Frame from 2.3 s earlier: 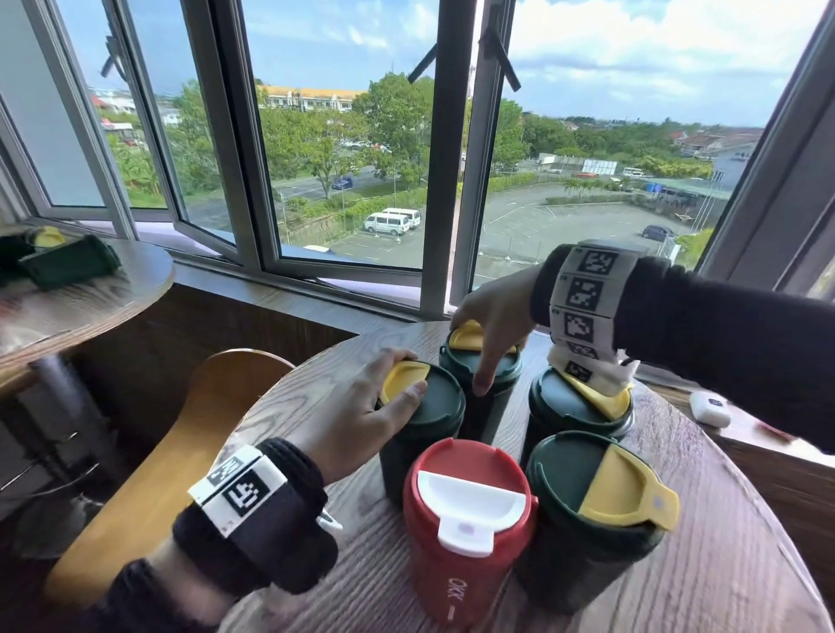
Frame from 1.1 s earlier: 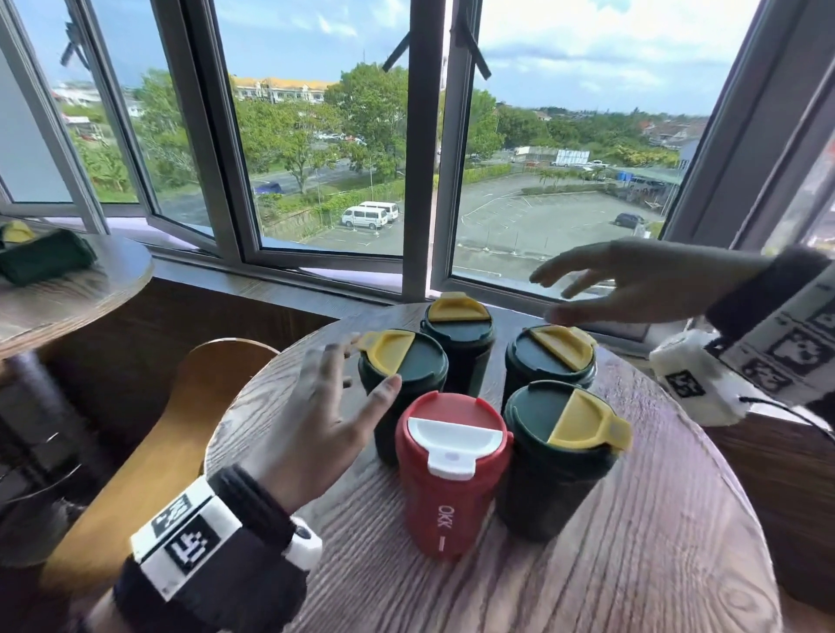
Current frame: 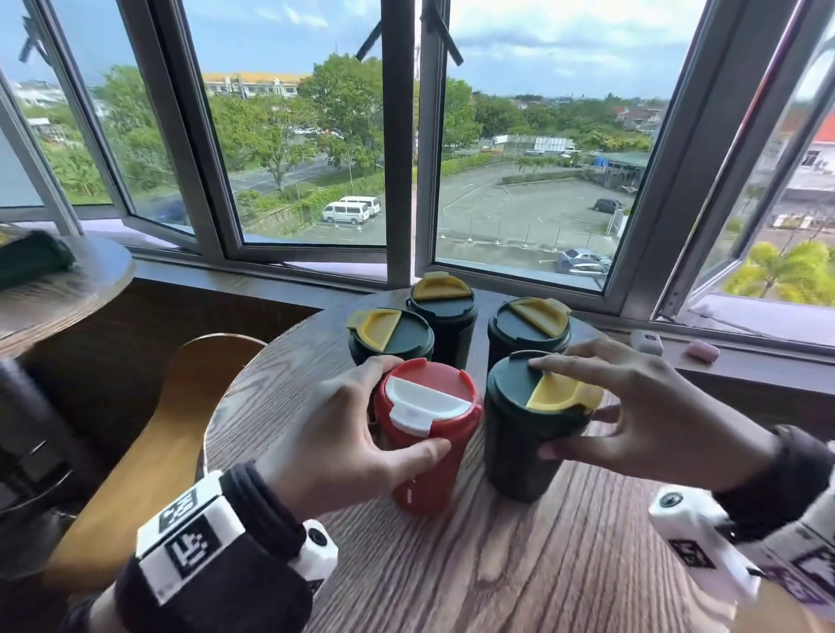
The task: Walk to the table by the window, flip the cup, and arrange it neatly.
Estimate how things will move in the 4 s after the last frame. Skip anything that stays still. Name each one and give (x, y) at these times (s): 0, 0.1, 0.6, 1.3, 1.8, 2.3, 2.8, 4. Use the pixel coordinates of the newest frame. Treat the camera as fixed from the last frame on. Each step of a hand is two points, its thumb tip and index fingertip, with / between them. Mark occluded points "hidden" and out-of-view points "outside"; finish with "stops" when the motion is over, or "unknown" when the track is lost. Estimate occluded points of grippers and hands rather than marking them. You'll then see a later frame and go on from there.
dark green cup with yellow lid flap: (531, 424) (531, 427) (530, 441) stops
right hand: (553, 466)/(523, 366) (551, 473)/(521, 369) (546, 492)/(530, 384) (550, 494)/(526, 386) (557, 498)/(528, 381) (541, 308)/(543, 295) (523, 321)/(524, 302) (566, 487)/(523, 371)

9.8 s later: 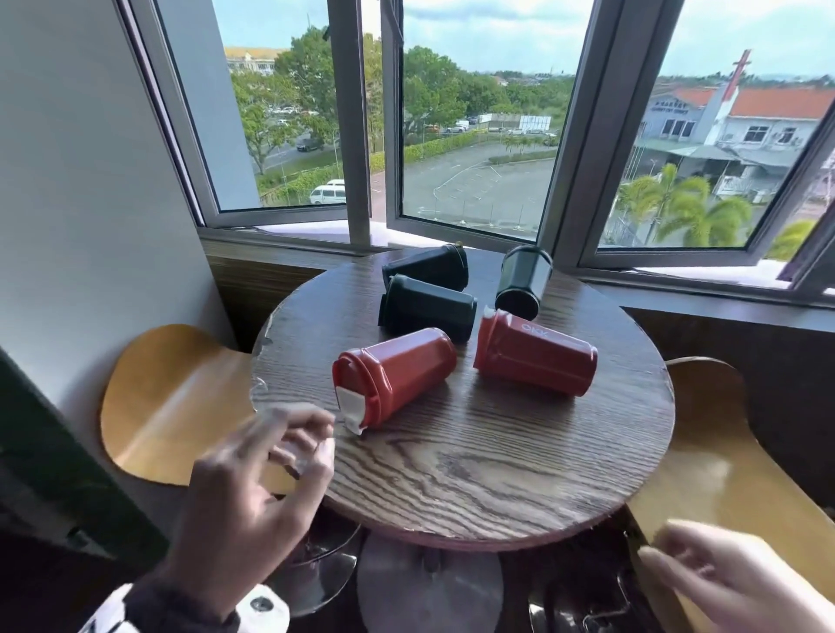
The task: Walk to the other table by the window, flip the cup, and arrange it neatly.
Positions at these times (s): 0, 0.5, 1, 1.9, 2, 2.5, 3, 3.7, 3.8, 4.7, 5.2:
red cup with white lid flap: (394, 376) (400, 372) (402, 368) (404, 366) (404, 367) (403, 367) (400, 370) (451, 328) (457, 330) (460, 335) (454, 333)

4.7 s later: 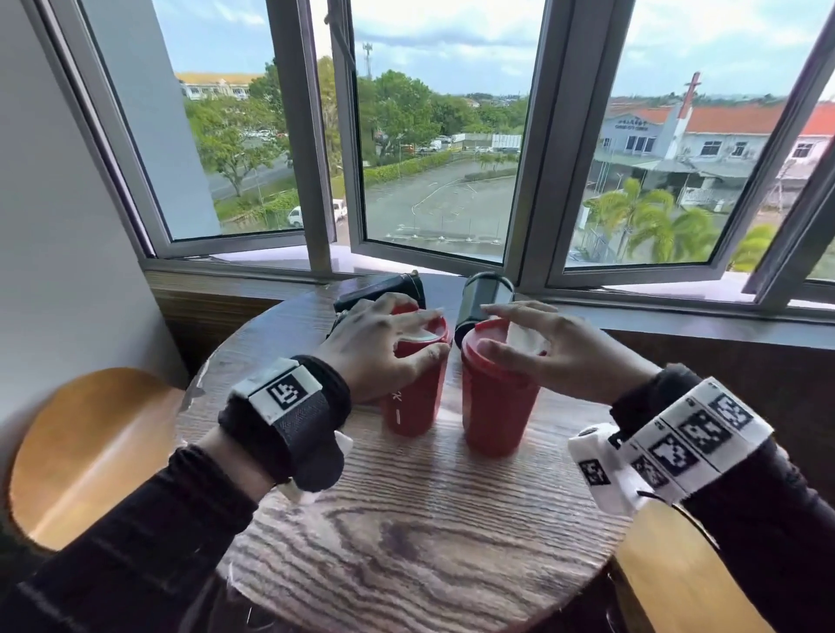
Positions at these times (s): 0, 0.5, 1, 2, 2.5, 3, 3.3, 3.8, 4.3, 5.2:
dark green cup with yellow lid flap: (483, 300) (487, 304) (479, 307) (508, 297) stops
dark green cup with yellow lid flap: (370, 356) (370, 356) (370, 356) (370, 356) (370, 356) (370, 356) (345, 350) (342, 347) (354, 309) (351, 336)
left hand: (445, 348)/(441, 311) (450, 344)/(445, 311) (449, 344)/(444, 312) (448, 344)/(445, 309) (449, 344)/(444, 310) (419, 289)/(406, 274) (364, 298)/(340, 320) (361, 315)/(351, 333) (370, 299)/(345, 282) (362, 307)/(373, 275)
right hand: (484, 349)/(477, 311) (484, 279)/(503, 280) (462, 294)/(483, 285) (499, 336)/(515, 268) (505, 333)/(508, 270) stops

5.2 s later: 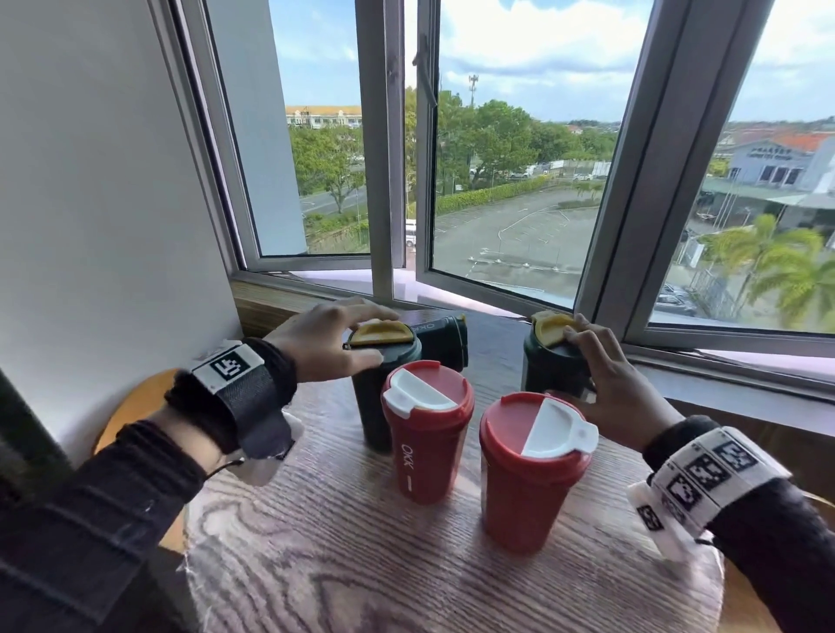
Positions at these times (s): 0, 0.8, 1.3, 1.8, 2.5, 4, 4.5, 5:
red cup with white lid flap: (427, 431) (427, 431) (427, 431) (427, 431) (427, 431) (428, 432) (419, 449) (415, 451)
dark green cup with yellow lid flap: (378, 381) (376, 359) stops
dark green cup with yellow lid flap: (437, 342) (434, 343) (435, 341) (440, 315) (402, 313) stops
left hand: (383, 358)/(405, 323) (439, 328)/(441, 310) (437, 341)/(462, 310) (441, 322)/(453, 280) (405, 309)/(387, 294) (463, 459)/(433, 391) (425, 475)/(425, 403) (440, 486)/(400, 373)
right hand: (544, 400)/(560, 336) (542, 394)/(560, 333) (542, 394)/(559, 333) (543, 396)/(557, 322) (541, 397)/(560, 322) (531, 517)/(520, 386) (512, 522)/(519, 389) (529, 547)/(518, 392)

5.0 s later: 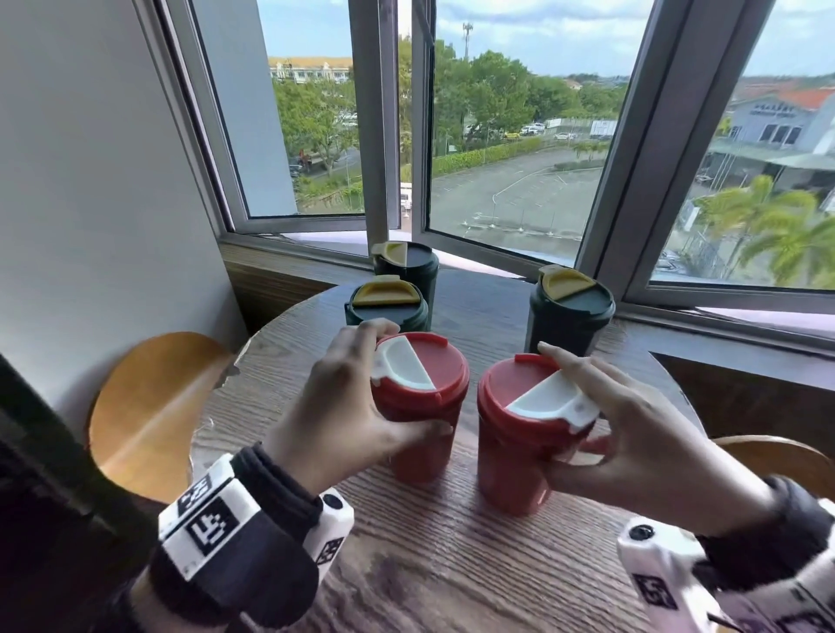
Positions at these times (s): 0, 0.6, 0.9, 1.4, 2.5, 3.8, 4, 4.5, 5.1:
red cup with white lid flap: (526, 432) (497, 458) (485, 474) (473, 479) (472, 459) stops
red cup with white lid flap: (420, 406) (408, 407) (406, 405) (402, 404) (391, 400) stops
dark green cup with yellow lid flap: (566, 318) (566, 318) (566, 318) (566, 318) (566, 318) (567, 337) (559, 348) (522, 356) (528, 349)
left hand: (449, 438)/(405, 327) (432, 443)/(390, 332) (428, 439)/(391, 325) (418, 434)/(394, 325) (407, 430)/(377, 319) (407, 431)/(377, 317) (410, 432)/(376, 318) (409, 428)/(372, 314) (413, 432)/(372, 323)
right hand: (543, 493)/(528, 343) (484, 543)/(492, 373) (481, 550)/(484, 399) (451, 566)/(475, 404) (461, 540)/(484, 375) (560, 357)/(573, 280) (552, 361)/(570, 292) (507, 385)/(529, 303) (510, 499)/(475, 353)

